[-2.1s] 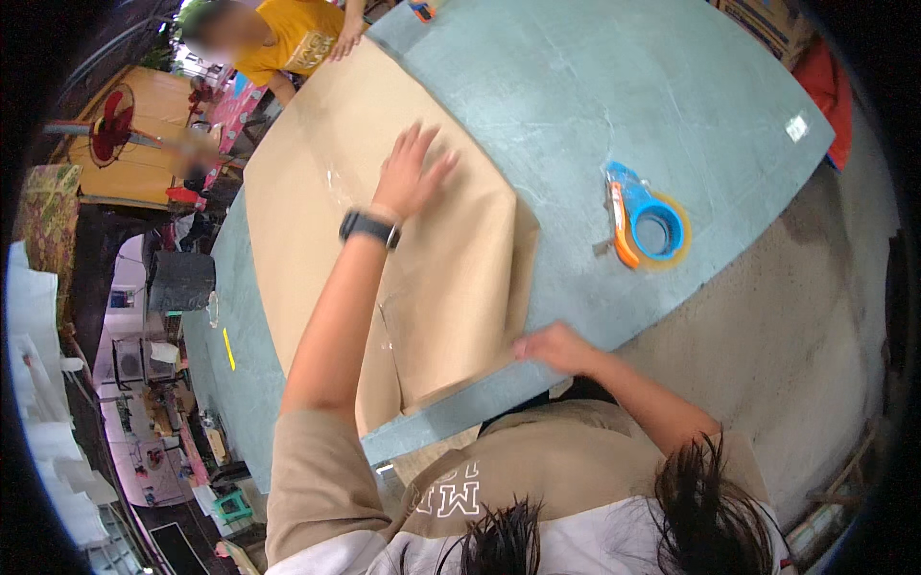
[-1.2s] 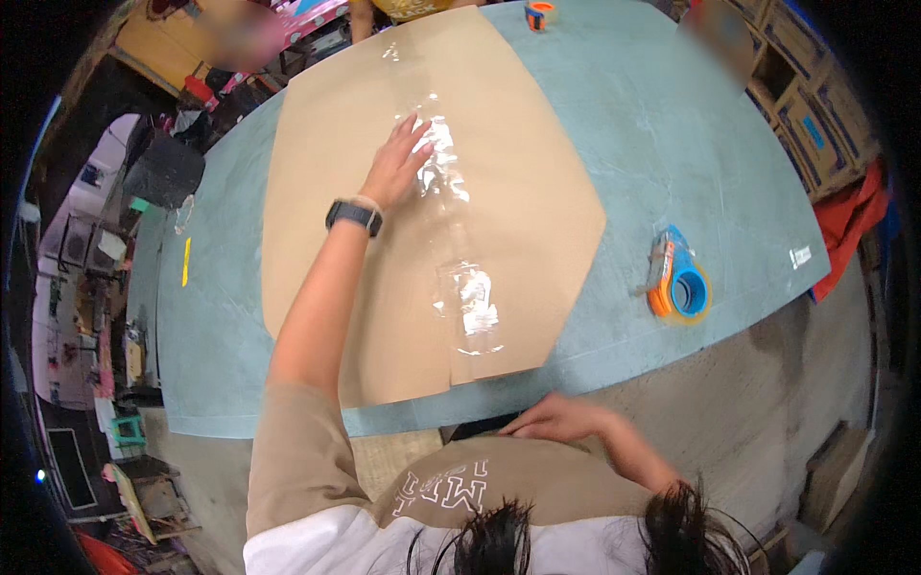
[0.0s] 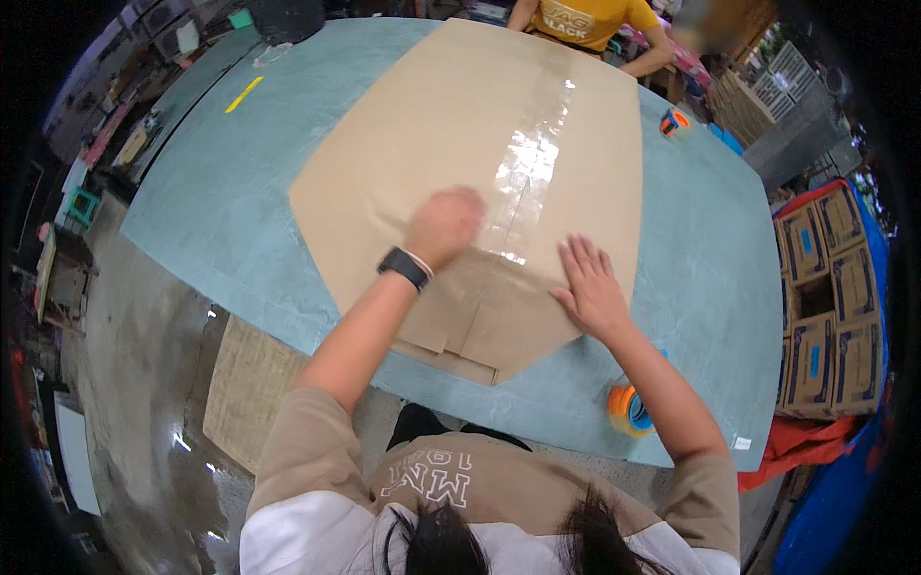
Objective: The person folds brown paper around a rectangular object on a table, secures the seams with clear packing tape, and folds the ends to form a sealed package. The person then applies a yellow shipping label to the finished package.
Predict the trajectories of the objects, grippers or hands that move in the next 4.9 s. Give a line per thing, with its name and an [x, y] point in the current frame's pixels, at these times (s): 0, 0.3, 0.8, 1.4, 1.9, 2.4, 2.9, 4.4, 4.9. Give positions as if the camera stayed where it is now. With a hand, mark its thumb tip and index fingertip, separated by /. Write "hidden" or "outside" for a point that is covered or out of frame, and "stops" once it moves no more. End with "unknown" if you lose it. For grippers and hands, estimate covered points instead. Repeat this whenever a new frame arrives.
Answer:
brown paper-wrapped package: [489, 180] [483, 181] [451, 192] [455, 188] [487, 193] [490, 176] [481, 181] [495, 166] [490, 161]
left hand: [476, 213]/[477, 193] [357, 193]/[329, 178] [303, 214]/[313, 214] [404, 259]/[363, 241] [467, 292]/[392, 255] [475, 287]/[395, 253] [477, 289]/[397, 252] [372, 250]/[388, 248] [374, 228]/[382, 224]
right hand: [555, 285]/[566, 242] [441, 249]/[448, 192] [429, 248]/[429, 189] [357, 274]/[331, 245] [510, 357]/[497, 321] [520, 272]/[525, 219] [504, 275]/[502, 222] [500, 315]/[505, 300] [538, 307]/[549, 301]

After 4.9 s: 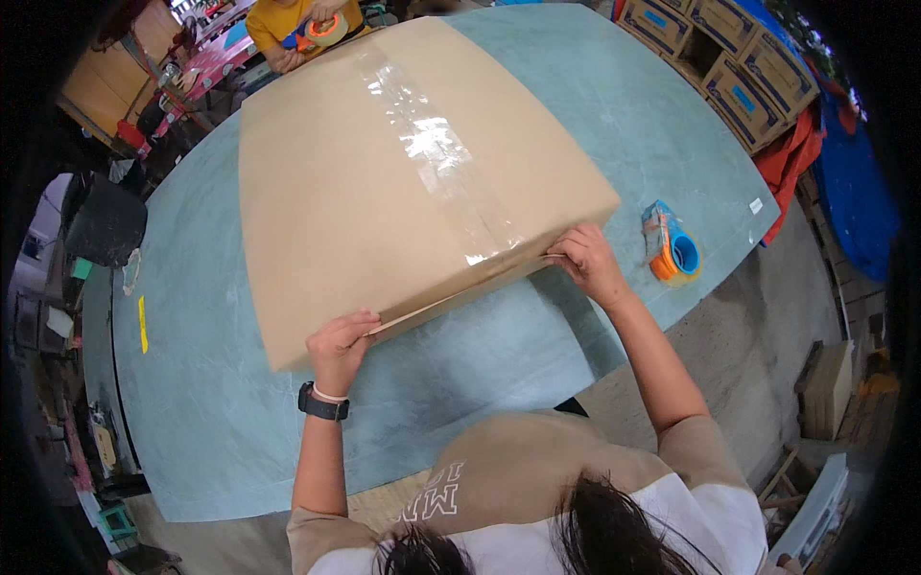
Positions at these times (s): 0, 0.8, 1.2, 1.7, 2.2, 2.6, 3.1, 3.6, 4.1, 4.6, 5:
brown paper-wrapped package: [410, 187] [400, 166] [396, 198] [409, 213] [393, 197] [398, 201] [408, 190] [422, 192] [405, 190] stops
light blue and orange tape dispenser: [669, 247] [669, 247] [669, 247] [669, 247] [682, 224] [482, 215] [528, 205] [648, 179] [694, 200] [724, 235] [712, 246]
left hand: [371, 331]/[375, 322] [361, 310]/[348, 322] [367, 296]/[340, 344] [359, 293]/[326, 343] [366, 276]/[307, 310] [375, 270]/[313, 308] [359, 277]/[307, 315] [546, 191]/[513, 177] [567, 174]/[522, 164] [610, 189]/[608, 156] [577, 234]/[595, 205]
right hand: [554, 263]/[559, 251] [539, 242]/[544, 225] [521, 240]/[532, 222] [640, 241]/[641, 225] [700, 235]/[690, 216] [511, 216]/[440, 182] [515, 225]/[470, 215] [658, 183]/[612, 174] [689, 225]/[658, 214] [724, 236]/[695, 213] [715, 249]/[683, 227]

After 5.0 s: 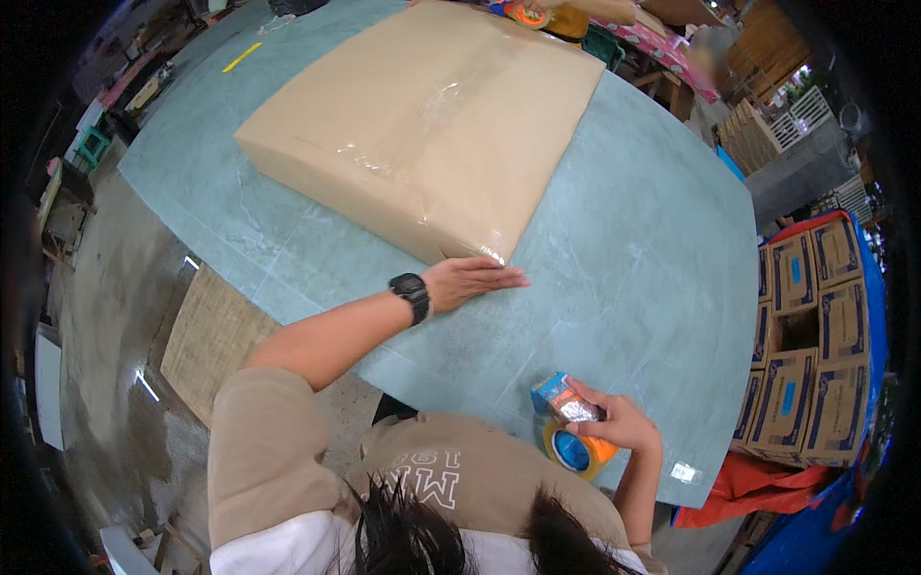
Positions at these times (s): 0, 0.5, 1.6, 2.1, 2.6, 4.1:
light blue and orange tape dispenser: [574, 425] [560, 409] [329, 243] [355, 156] [380, 168] [495, 222]
left hand: [477, 279]/[516, 276] [502, 252]/[500, 208] [289, 207]/[296, 210] [240, 124]/[234, 135] [241, 136]/[217, 133] [387, 181]/[366, 151]
right hand: [571, 430]/[570, 381] [563, 418]/[561, 366] [383, 310]/[373, 235] [412, 190]/[404, 157] [430, 199]/[426, 173] [490, 231]/[468, 202]

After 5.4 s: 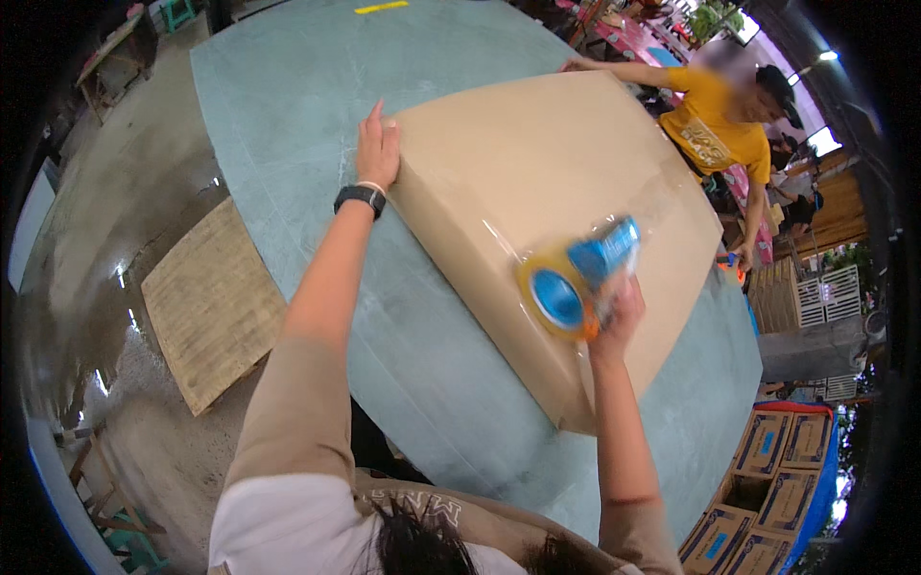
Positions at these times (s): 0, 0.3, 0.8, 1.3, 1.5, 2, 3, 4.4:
light blue and orange tape dispenser: [576, 280] [427, 94] [640, 422] [436, 406] [377, 323] [395, 311] [595, 528] [623, 477]
left hand: [389, 121]/[379, 103] [378, 124]/[403, 124] [470, 246]/[483, 244] [425, 337]/[434, 350] [374, 265]/[381, 273] [394, 123]/[400, 127] [373, 106]/[383, 104] [580, 430]/[611, 405]
right hand: [626, 283]/[604, 271] [466, 81]/[455, 91] [665, 424]/[674, 400] [430, 465]/[461, 393] [375, 391]/[402, 310] [366, 369]/[395, 296] [569, 558]/[593, 524] [594, 484]/[639, 479]

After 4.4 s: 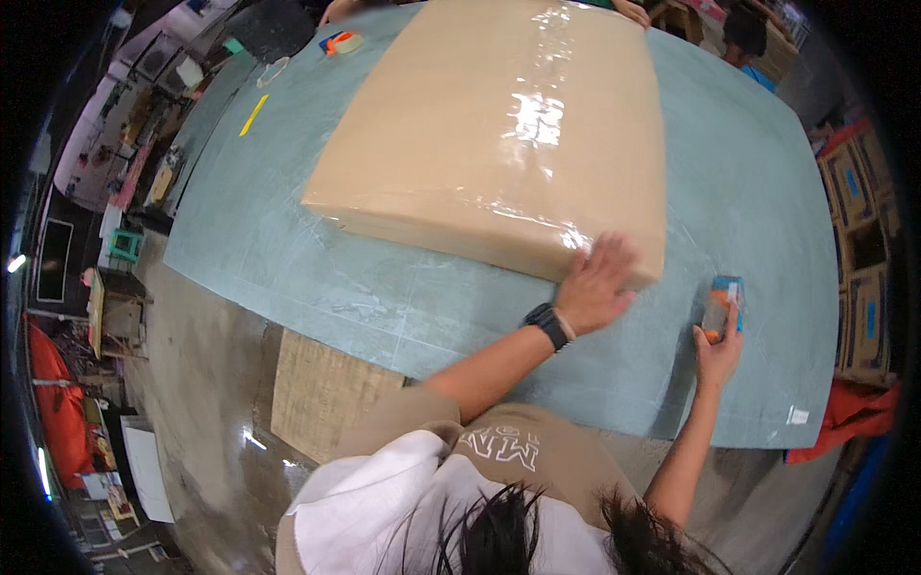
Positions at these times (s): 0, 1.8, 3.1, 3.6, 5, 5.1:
brown paper-wrapped package: [504, 144] [504, 144] [504, 144] [504, 144] [486, 140] [488, 130]
light blue and orange tape dispenser: [721, 309] [519, 231] [703, 263] [706, 254] [730, 321] [730, 321]
left hand: [635, 296]/[643, 253] [464, 208]/[491, 212] [524, 206]/[487, 173] [656, 242]/[654, 203] [330, 178]/[358, 182] [326, 203]/[357, 210]
right hand: [700, 334]/[737, 302] [578, 288]/[534, 205] [733, 291]/[701, 244] [706, 278]/[682, 242] [668, 205]/[691, 198] [667, 198]/[703, 198]

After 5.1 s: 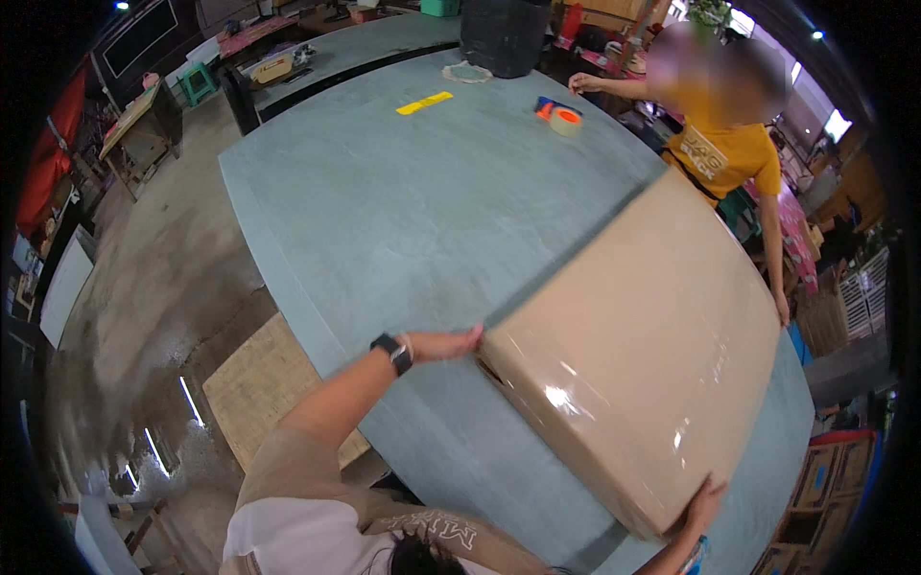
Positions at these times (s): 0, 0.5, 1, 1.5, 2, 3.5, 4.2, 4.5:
brown paper-wrapped package: [648, 352] [666, 364] [660, 365] [653, 364] [644, 375] [673, 406] stops
light blue and orange tape dispenser: [698, 556] [698, 556] [698, 556] [698, 556] [698, 556] [698, 556] outside outside
yellow shipping label: [423, 103] [423, 103] [423, 103] [468, 297] [417, 389] outside stops
yellow shipping label: hidden hidden hidden [471, 335] [418, 390] [710, 571] stops
left hand: [483, 316]/[497, 336] [395, 198]/[381, 181] [442, 199]/[437, 170] [476, 310]/[486, 280] [394, 356]/[407, 344] [637, 566]/[653, 557] outside outside
right hand: [710, 475]/[727, 481] [720, 494]/[731, 502] [719, 499]/[728, 506] [720, 491]/[732, 498] [722, 496]/[738, 491] [658, 561]/[661, 559] outside outside

